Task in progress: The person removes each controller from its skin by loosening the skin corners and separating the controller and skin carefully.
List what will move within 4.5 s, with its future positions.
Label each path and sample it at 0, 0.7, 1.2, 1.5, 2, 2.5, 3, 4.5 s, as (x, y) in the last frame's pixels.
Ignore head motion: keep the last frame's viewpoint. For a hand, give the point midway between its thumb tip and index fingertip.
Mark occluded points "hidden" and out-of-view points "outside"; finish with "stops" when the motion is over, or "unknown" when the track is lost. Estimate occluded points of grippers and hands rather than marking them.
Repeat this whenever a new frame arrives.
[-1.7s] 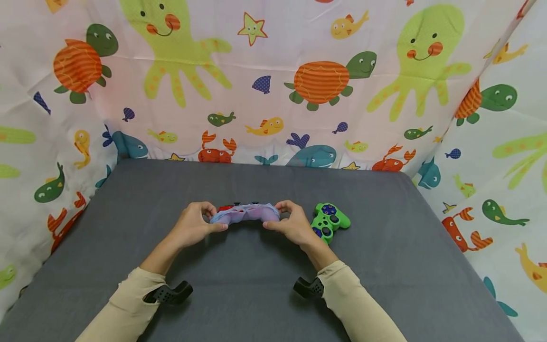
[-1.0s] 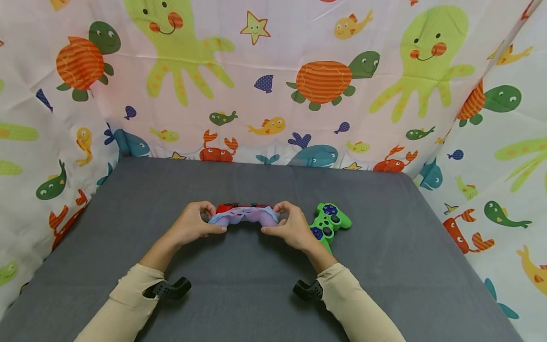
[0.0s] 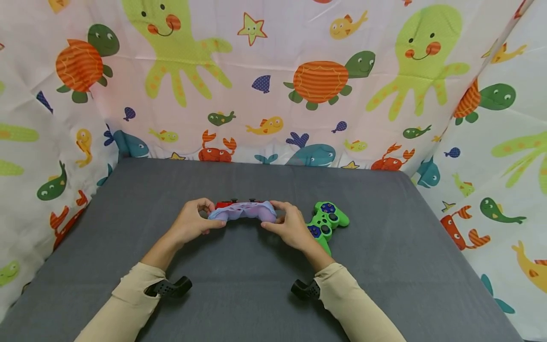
right hand: (268, 212) (269, 220) (267, 224) (271, 219) (269, 216) (268, 213) (269, 215) (267, 219)

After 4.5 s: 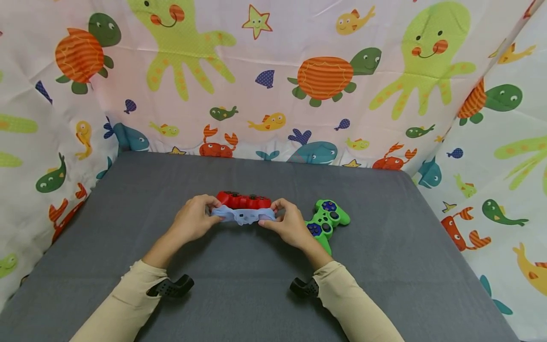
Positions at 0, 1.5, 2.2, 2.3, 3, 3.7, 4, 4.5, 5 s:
left hand: (225, 213) (234, 217) (225, 198) (225, 198) (225, 204) stops

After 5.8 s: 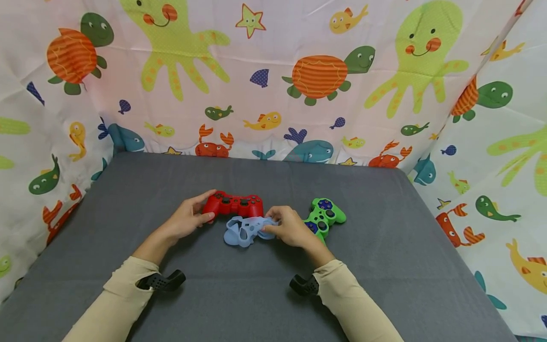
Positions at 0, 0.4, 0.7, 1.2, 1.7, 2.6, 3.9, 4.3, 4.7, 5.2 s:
red game controller: (234, 203) (233, 202) (233, 200) (225, 196) (209, 189) (174, 181) (167, 185) (174, 189) stops
left hand: (219, 202) (217, 200) (216, 199) (209, 193) (193, 187) (158, 178) (152, 180) (159, 187) (162, 190) (153, 184)

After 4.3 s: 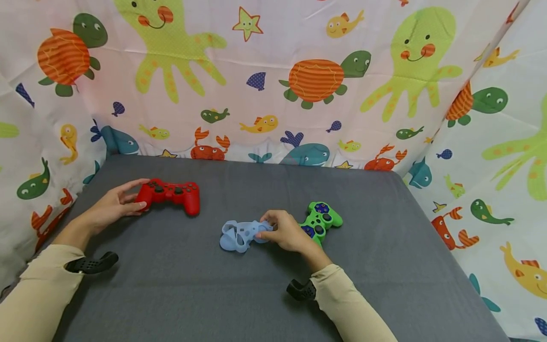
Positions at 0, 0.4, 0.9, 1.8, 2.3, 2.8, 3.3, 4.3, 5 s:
pale blue silicone controller skin: (245, 234) (245, 233) (245, 233) (245, 232) (244, 231) (242, 233) (239, 224) (239, 218) (240, 216)
left hand: (153, 190) (157, 193) (147, 187) (193, 185) (229, 220) (235, 233) (226, 221) (220, 213) (217, 216)
right hand: (260, 229) (259, 229) (260, 230) (260, 227) (259, 227) (256, 224) (257, 220) (262, 211) (269, 212)

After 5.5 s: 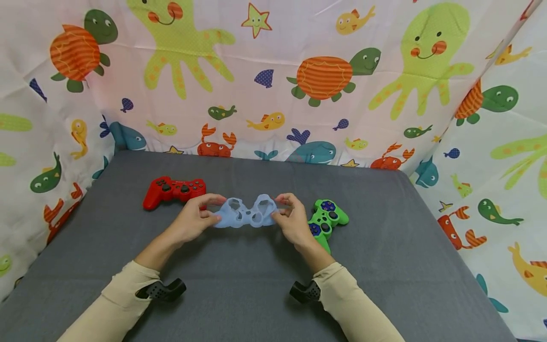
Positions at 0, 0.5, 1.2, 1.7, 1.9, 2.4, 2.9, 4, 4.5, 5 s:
pale blue silicone controller skin: (247, 214) (245, 220) (244, 211) (246, 207) (244, 206) (244, 206) (242, 209) (223, 211) (196, 215) (167, 217)
left hand: (226, 210) (226, 211) (222, 205) (227, 204) (227, 202) (225, 201) (225, 202) (210, 204) (181, 208) (147, 208)
right hand: (275, 208) (270, 209) (269, 204) (272, 195) (276, 202) (275, 201) (270, 205) (256, 210) (231, 212) (205, 216)

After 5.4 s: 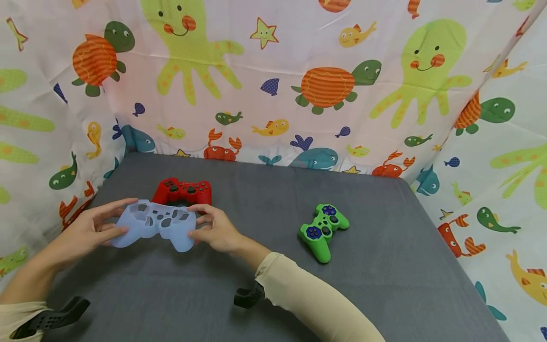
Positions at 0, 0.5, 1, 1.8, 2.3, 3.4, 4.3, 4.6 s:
pale blue silicone controller skin: (156, 222) (134, 229) (123, 235) (115, 243) stops
left hand: (139, 212) (120, 217) (111, 223) (107, 231) (108, 231) (107, 215) (155, 187) (163, 185)
right hand: (192, 221) (170, 228) (159, 236) (152, 244) (152, 243) (188, 217) (211, 194) (213, 192)

